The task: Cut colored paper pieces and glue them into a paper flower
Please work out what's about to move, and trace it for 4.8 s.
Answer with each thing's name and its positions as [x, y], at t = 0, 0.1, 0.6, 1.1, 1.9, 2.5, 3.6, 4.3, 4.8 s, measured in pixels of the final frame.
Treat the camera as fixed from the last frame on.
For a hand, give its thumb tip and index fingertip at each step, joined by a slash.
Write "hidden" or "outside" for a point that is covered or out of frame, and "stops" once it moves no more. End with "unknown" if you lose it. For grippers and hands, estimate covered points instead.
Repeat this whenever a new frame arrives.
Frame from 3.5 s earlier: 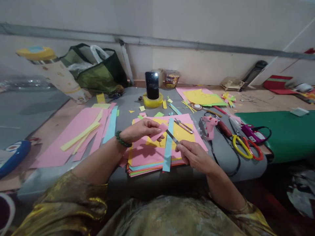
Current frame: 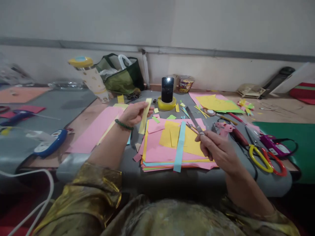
metal craft knife: [196, 124] [191, 125] [198, 116] [217, 114] [190, 118] [189, 136] [193, 123] [206, 130] [188, 124]
pale yellow paper strip: [145, 116] [153, 123] [171, 142] [184, 121] [165, 140] [164, 130] [166, 137] [163, 139] [173, 139]
left hand: [147, 104]/[148, 105] [159, 111]/[160, 112] [187, 142]/[181, 143] [176, 126]/[170, 124] [180, 136]/[175, 145] [174, 124]/[171, 131] [181, 135]/[174, 140] [173, 116]/[168, 134] [179, 135]/[175, 141]
right hand: [200, 136]/[196, 145] [196, 135]/[194, 145] [182, 129]/[192, 130] [199, 120]/[208, 123] [178, 127]/[185, 130] [189, 142]/[190, 154] [182, 134]/[189, 137] [188, 138]/[189, 143] [177, 136]/[179, 141]

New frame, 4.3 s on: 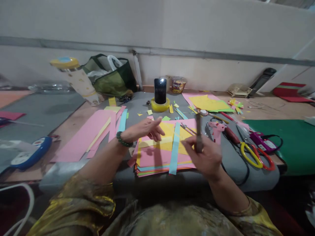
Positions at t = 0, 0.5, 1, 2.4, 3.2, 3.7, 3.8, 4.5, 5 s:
metal craft knife: [199, 131] [181, 125] [182, 124] [184, 123] [191, 119] [184, 121] [186, 120] [180, 124] [187, 142]
pale yellow paper strip: [157, 142] [167, 142] [166, 144] [169, 141] [166, 127] [166, 134] [168, 130] [165, 144] [160, 135]
left hand: [166, 118]/[162, 136] [173, 136]/[169, 143] [171, 141]/[173, 150] [179, 140]/[173, 149] [174, 126]/[177, 129] [175, 128]/[174, 132] [173, 129]/[170, 131] [176, 148]/[163, 150] [170, 134]/[165, 135]
right hand: [182, 140]/[183, 145] [171, 138]/[173, 143] [168, 135]/[174, 140] [170, 133]/[176, 138] [173, 130]/[183, 133] [171, 134]/[181, 136] [173, 133]/[181, 134] [170, 138]/[178, 140] [188, 148]/[189, 161]

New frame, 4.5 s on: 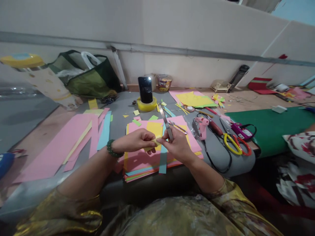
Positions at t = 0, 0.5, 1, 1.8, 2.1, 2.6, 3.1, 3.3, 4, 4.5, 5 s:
metal craft knife: [166, 123] [174, 140] [172, 143] [166, 141] [181, 132] [186, 132] [182, 132] [185, 135] [166, 130] [171, 123] [170, 124]
pale yellow paper strip: [153, 144] [146, 136] [147, 137] [154, 142] [142, 142] [144, 143] [147, 143] [146, 141] [159, 135] [160, 135] [160, 138]
left hand: [163, 148]/[151, 151] [156, 134]/[152, 135] [157, 137]/[153, 140] [161, 147]/[158, 150] [151, 139]/[147, 144] [141, 130]/[138, 127] [143, 147]/[141, 144] [149, 143]/[141, 141] [159, 132]/[157, 132] [160, 136]/[155, 143] [163, 135]/[155, 141]
right hand: [157, 138]/[166, 139] [176, 146]/[177, 159] [173, 149]/[176, 161] [167, 148]/[170, 159] [182, 140]/[188, 153] [187, 140]/[189, 153] [184, 140]/[185, 152] [174, 149]/[181, 154] [156, 142]/[163, 147] [160, 135]/[167, 138] [158, 138]/[167, 142]

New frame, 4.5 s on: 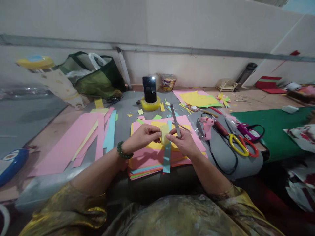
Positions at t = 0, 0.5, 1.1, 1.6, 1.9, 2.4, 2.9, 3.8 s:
metal craft knife: [176, 122] [174, 123] [178, 121] [177, 122] [178, 122] [176, 123] [173, 131] [175, 139]
pale yellow paper strip: [164, 134] [164, 137] [164, 136] [164, 135] [164, 136] [164, 138] [161, 140] [156, 123]
left hand: [164, 135]/[160, 142] [167, 134]/[160, 140] [170, 136]/[162, 140] [170, 138]/[161, 140] [170, 137]/[159, 141] [170, 135]/[160, 140] [170, 147]/[164, 147] [160, 126]/[155, 130]
right hand: [164, 134]/[171, 137] [163, 137]/[171, 141] [166, 136]/[171, 135] [165, 138]/[169, 133] [164, 137]/[169, 133] [165, 137]/[169, 134] [162, 143]/[167, 137] [176, 145]/[177, 156]

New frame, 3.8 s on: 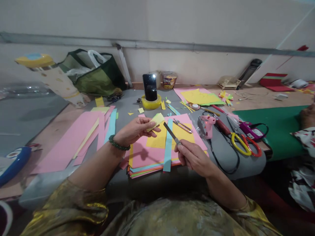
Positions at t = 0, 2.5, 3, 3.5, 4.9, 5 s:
metal craft knife: [175, 138] [194, 123] [193, 121] [195, 123] [168, 112] [169, 112]
pale yellow paper strip: [156, 122] [141, 133] stops
long pink paper strip: [101, 132] hidden [94, 142] [85, 126] [153, 120] [153, 122]
right hand: [176, 144]/[177, 155] [191, 127]/[190, 134] [191, 128]/[190, 135] [186, 133]/[187, 137] [155, 126]/[161, 126] [155, 127]/[161, 126]

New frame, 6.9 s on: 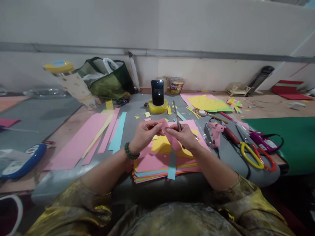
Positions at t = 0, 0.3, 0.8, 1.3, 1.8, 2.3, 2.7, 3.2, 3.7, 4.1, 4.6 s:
metal craft knife: [177, 119] [177, 119] [177, 118] [183, 114] [189, 133] [186, 130] [180, 137] [181, 139] [182, 140] [178, 138] [193, 133]
long pink paper strip: [170, 134] [170, 135] [170, 134] [158, 118] [168, 136] [159, 128] [157, 127] [158, 128] [160, 129] [165, 137] [166, 138]
left hand: [168, 123]/[163, 131] [168, 123]/[163, 131] [166, 122]/[163, 130] [150, 109]/[147, 116] [161, 123]/[157, 111] [169, 129]/[165, 138] [166, 124]/[166, 131] [166, 126]/[167, 132] [169, 131]/[166, 139] [174, 139]/[170, 148] [174, 142]/[169, 147]
right hand: [164, 130]/[166, 134] [163, 129]/[166, 134] [163, 130]/[166, 134] [167, 129]/[173, 132] [175, 141]/[184, 145] [185, 130]/[183, 140] [180, 146]/[188, 157] [186, 144]/[180, 157] [185, 143]/[180, 156] [182, 140]/[179, 153] [177, 139]/[184, 140]

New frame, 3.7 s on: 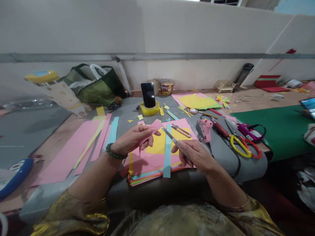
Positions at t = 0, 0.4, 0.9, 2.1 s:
metal craft knife: [173, 139] [169, 137] [183, 131] [159, 149]
long pink paper strip: [151, 130] [156, 138] [158, 138] [152, 147]
left hand: [159, 131]/[158, 139] [164, 139]/[163, 147] [165, 141]/[161, 147] [163, 134]/[161, 140]
right hand: [176, 141]/[173, 154] [172, 138]/[171, 152] [167, 138]/[175, 138] [158, 154]/[158, 155]

